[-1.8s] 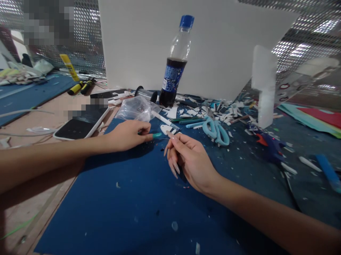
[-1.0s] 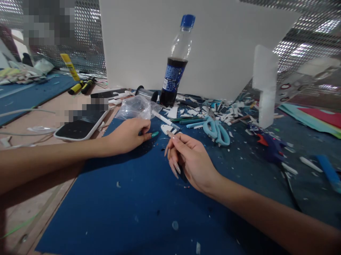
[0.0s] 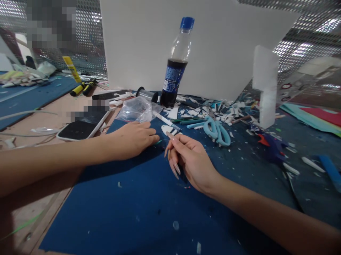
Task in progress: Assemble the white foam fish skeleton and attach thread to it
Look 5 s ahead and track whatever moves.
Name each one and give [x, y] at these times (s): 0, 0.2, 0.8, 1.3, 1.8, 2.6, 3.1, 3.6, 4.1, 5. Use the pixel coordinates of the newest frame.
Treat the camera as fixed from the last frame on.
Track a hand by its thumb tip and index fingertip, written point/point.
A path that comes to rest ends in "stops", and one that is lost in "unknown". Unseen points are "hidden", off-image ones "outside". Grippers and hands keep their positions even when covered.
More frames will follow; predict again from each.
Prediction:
thin clear thread with small beads: [172, 150] [171, 151] [172, 151] [171, 151] [173, 150] [173, 144] [168, 144] [167, 146] [166, 147] [164, 147]
left hand: [149, 140]/[149, 145] [151, 138]/[147, 141] [147, 120]/[142, 121] [156, 133]/[153, 132] [153, 139]/[153, 143] [160, 138]/[154, 147] [162, 142]/[155, 151] [161, 142]/[155, 152] [162, 141]/[156, 151] [163, 141]/[154, 153]
right hand: [170, 136]/[172, 149] [170, 136]/[172, 150] [170, 136]/[172, 150] [171, 136]/[172, 149] [172, 136]/[174, 149] [181, 143]/[174, 154] [179, 145]/[174, 154] [177, 149]/[173, 157] [176, 149]/[172, 158] [170, 149]/[170, 162]

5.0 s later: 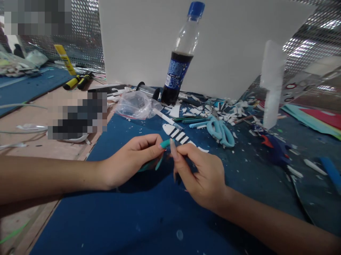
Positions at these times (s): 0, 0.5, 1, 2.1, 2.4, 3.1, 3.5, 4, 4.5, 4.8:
thin clear thread with small beads: [167, 150] [163, 145] [165, 147] [176, 165] [178, 167] [181, 176] [182, 178] stops
left hand: [166, 143]/[156, 157] [154, 135]/[145, 147] [155, 141]/[148, 152] [162, 140]/[151, 152] [162, 141]/[151, 153] [150, 129]/[146, 133] [155, 138]/[151, 135] [154, 136]/[153, 134] [160, 147]/[158, 146] [155, 146]/[158, 148]
right hand: [175, 152]/[175, 167] [172, 146]/[170, 162] [173, 147]/[171, 163] [168, 144]/[168, 156] [165, 148]/[172, 157] [173, 135]/[177, 151] stops

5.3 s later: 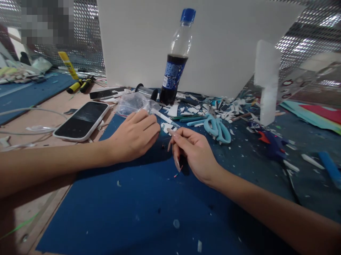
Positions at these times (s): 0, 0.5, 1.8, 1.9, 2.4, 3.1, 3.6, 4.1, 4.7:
thin clear thread with small beads: [178, 171] [170, 145] [166, 147] [165, 147] [166, 147] [162, 144] [158, 140] [164, 148] [180, 156]
left hand: [158, 132]/[154, 135] [165, 141]/[159, 153] [163, 141]/[158, 153] [164, 141]/[159, 152] [163, 141]/[157, 153] [159, 136]/[150, 148] [142, 124]/[139, 138] [146, 141]/[143, 153] [154, 144]/[149, 153]
right hand: [171, 130]/[175, 144] [178, 144]/[177, 153] [173, 147]/[174, 157] [172, 147]/[174, 157] [172, 147]/[175, 158] [169, 146]/[171, 159] [168, 142]/[178, 158] [178, 137]/[171, 151] [186, 137]/[175, 143]

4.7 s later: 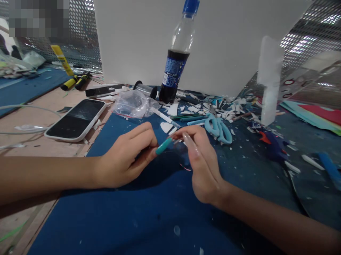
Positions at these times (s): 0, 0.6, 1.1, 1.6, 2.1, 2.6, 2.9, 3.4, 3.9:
thin clear thread with small beads: [181, 159] [174, 171] [177, 170] [176, 171] [174, 168] [172, 167] [171, 167] [170, 165] [169, 161]
left hand: [153, 146]/[148, 156] [148, 134]/[146, 144] [136, 136]/[132, 140] [141, 134]/[139, 140] [158, 137]/[154, 149] stops
right hand: [189, 139]/[176, 145] [173, 141]/[177, 165] [176, 139]/[174, 160] [174, 139]/[175, 159] [175, 147]/[172, 166] [172, 147]/[171, 168] stops

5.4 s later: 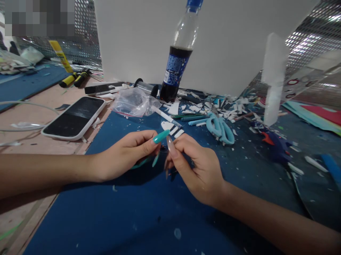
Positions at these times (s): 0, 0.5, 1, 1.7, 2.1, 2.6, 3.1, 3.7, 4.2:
thin clear thread with small beads: [165, 147] [162, 148] [156, 145] [159, 148] [176, 169] [174, 169] [173, 170] [172, 170] [166, 149]
left hand: [162, 137]/[152, 153] [158, 136]/[149, 151] [145, 132]/[139, 147] [150, 130]/[145, 141] [148, 128]/[142, 127] [140, 133]/[139, 139] [137, 133]/[137, 138] [157, 134]/[148, 147] [163, 136]/[152, 156]
right hand: [171, 149]/[172, 167] [170, 148]/[169, 168] [165, 149]/[169, 164] [168, 151]/[168, 167] [175, 141]/[172, 158] [173, 140]/[172, 158] [171, 142]/[172, 161] [173, 142]/[175, 163] [175, 151]/[174, 173]

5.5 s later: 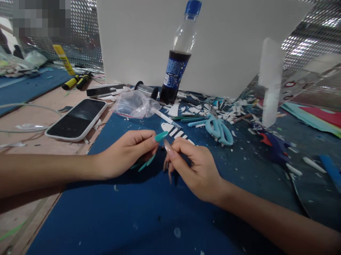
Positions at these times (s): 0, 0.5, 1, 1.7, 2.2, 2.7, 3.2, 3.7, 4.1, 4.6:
thin clear thread with small beads: [162, 147] [160, 146] [154, 145] [157, 152] [182, 173] [183, 173] [184, 173] [186, 168] [186, 170] [187, 166]
left hand: [160, 136]/[149, 153] [157, 137]/[145, 151] [140, 129]/[135, 143] [148, 135]/[140, 149] [147, 136]/[146, 135] [149, 136]/[147, 131] [151, 141]/[149, 136] [149, 146]/[148, 147] [146, 149]/[150, 147] [146, 150]/[144, 150]
right hand: [169, 150]/[171, 169] [165, 149]/[168, 168] [165, 149]/[170, 170] [162, 158]/[165, 166] [166, 146]/[169, 155] [168, 142]/[171, 153] [168, 139]/[168, 148] [170, 133]/[172, 143] [167, 137]/[168, 145] [170, 133]/[169, 143]

